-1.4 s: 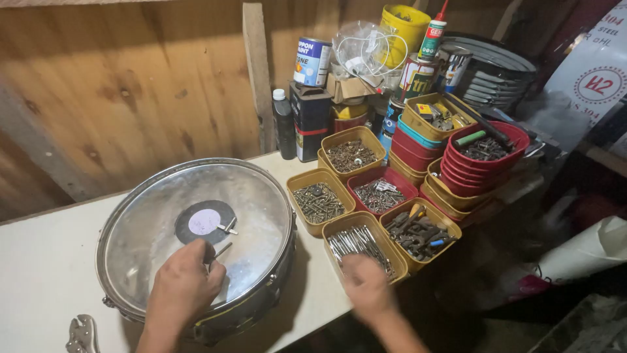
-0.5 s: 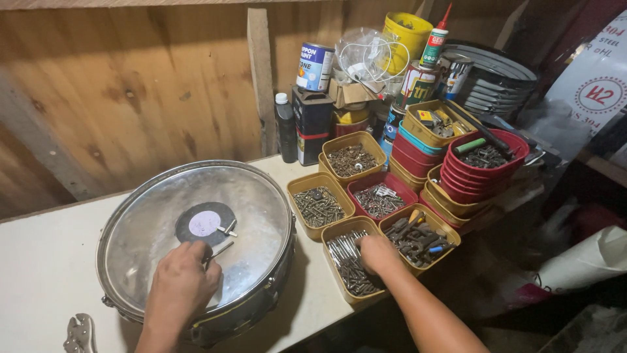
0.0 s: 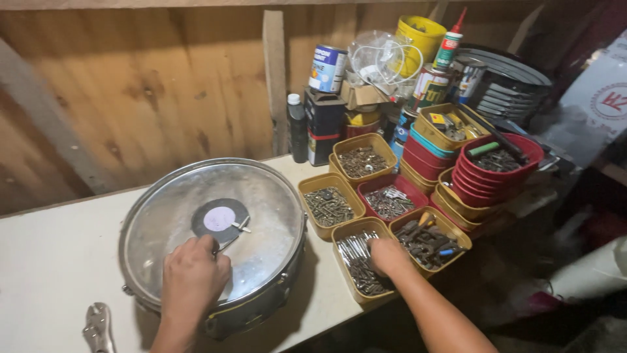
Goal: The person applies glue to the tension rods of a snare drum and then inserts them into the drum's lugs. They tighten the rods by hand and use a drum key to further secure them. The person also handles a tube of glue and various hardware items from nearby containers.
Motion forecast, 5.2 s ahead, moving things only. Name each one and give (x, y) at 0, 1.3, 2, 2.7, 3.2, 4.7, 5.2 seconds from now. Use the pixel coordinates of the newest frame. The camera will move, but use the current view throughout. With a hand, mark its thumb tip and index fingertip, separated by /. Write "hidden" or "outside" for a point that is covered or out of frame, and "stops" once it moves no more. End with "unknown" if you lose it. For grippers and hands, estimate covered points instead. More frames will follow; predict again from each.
short metal tension rod: (226, 246) (220, 240) (262, 182) stops
left hand: (217, 259)/(212, 258) (195, 247)/(191, 239) (175, 240)/(173, 234) (104, 316)/(107, 310) (229, 263)/(224, 247) unknown
right hand: (381, 254)/(374, 251) (383, 256)/(381, 256) (376, 257)/(379, 248) (249, 233)/(249, 224) (246, 240)/(249, 229) (416, 80)/(431, 60) (413, 71)/(434, 49)

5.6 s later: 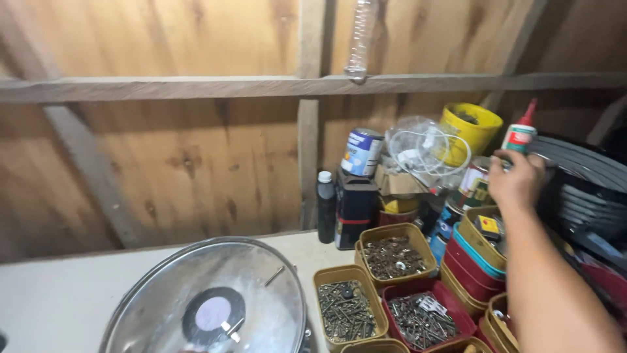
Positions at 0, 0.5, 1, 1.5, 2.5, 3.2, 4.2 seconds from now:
glue bottle with red nozzle: (516, 143) (333, 268) outside outside outside outside outside
right hand: (495, 157)/(498, 152) (338, 286)/(344, 249) outside outside outside outside outside

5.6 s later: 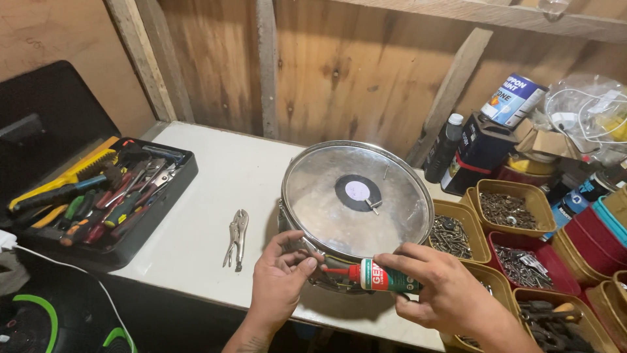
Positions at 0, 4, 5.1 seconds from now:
glue bottle with red nozzle: (382, 277) (494, 247) (502, 248)
long metal tension rod: (312, 254) hidden (309, 238)
left hand: (316, 262)/(305, 235) (322, 257)/(312, 244) (318, 250)/(317, 230)
right hand: (397, 296)/(376, 261) (480, 248)/(494, 243) (490, 231)/(539, 218)

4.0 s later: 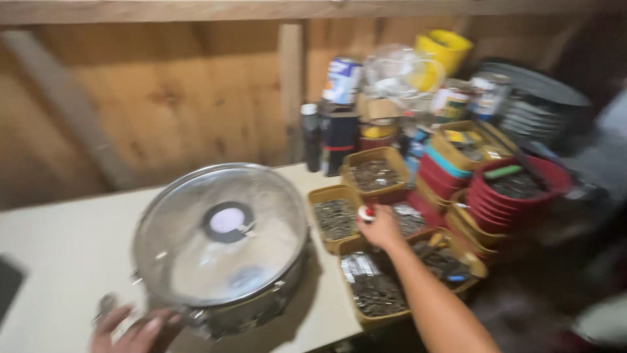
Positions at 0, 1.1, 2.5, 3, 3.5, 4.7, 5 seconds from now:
long metal tension rod: hidden (160, 308) (181, 320) (181, 318) (182, 315) stops
left hand: (182, 321)/(154, 319) (177, 314)/(169, 293) (187, 318)/(192, 306) (186, 317)/(193, 304) (196, 310)/(195, 304) (197, 321)/(197, 321) (196, 321)/(200, 320)
right hand: (358, 220)/(368, 210) (342, 212)/(376, 183) (231, 246)/(236, 221) (231, 246)/(237, 220) (231, 245)/(237, 221) (225, 255)/(226, 240) (183, 312)/(183, 291)

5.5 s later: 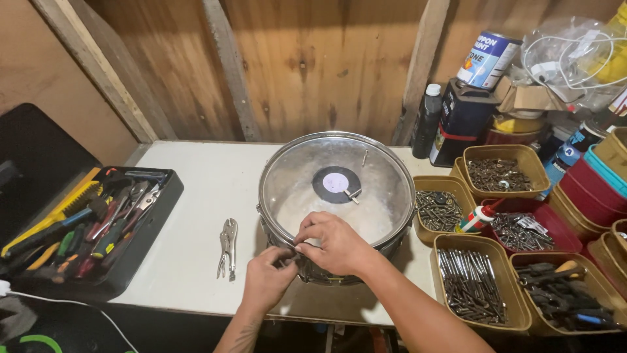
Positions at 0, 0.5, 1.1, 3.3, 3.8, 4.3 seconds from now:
right hand: (298, 247)/(297, 247) (297, 249)/(295, 247) (299, 249)/(294, 248) (292, 256)/(300, 252) (323, 228)/(322, 224) (538, 263)/(540, 256)

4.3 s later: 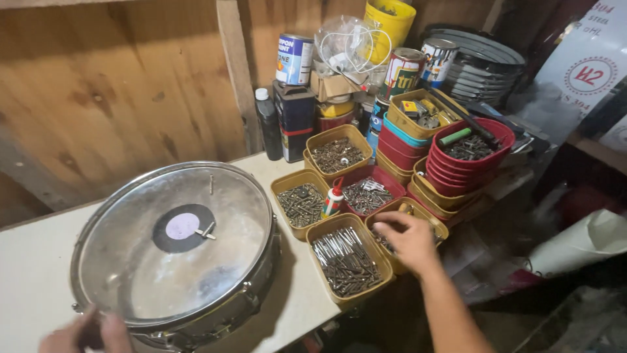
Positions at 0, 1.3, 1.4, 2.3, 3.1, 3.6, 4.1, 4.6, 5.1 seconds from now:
left hand: (110, 316)/(108, 306) (149, 255)/(133, 248) stops
right hand: (376, 225)/(376, 218) (330, 222)/(326, 212) (332, 223)/(326, 213) (330, 227)/(325, 216) (352, 214)/(346, 210) (349, 234)/(348, 233) (344, 229)/(345, 233) (337, 229)/(341, 234) (346, 234)/(344, 237)

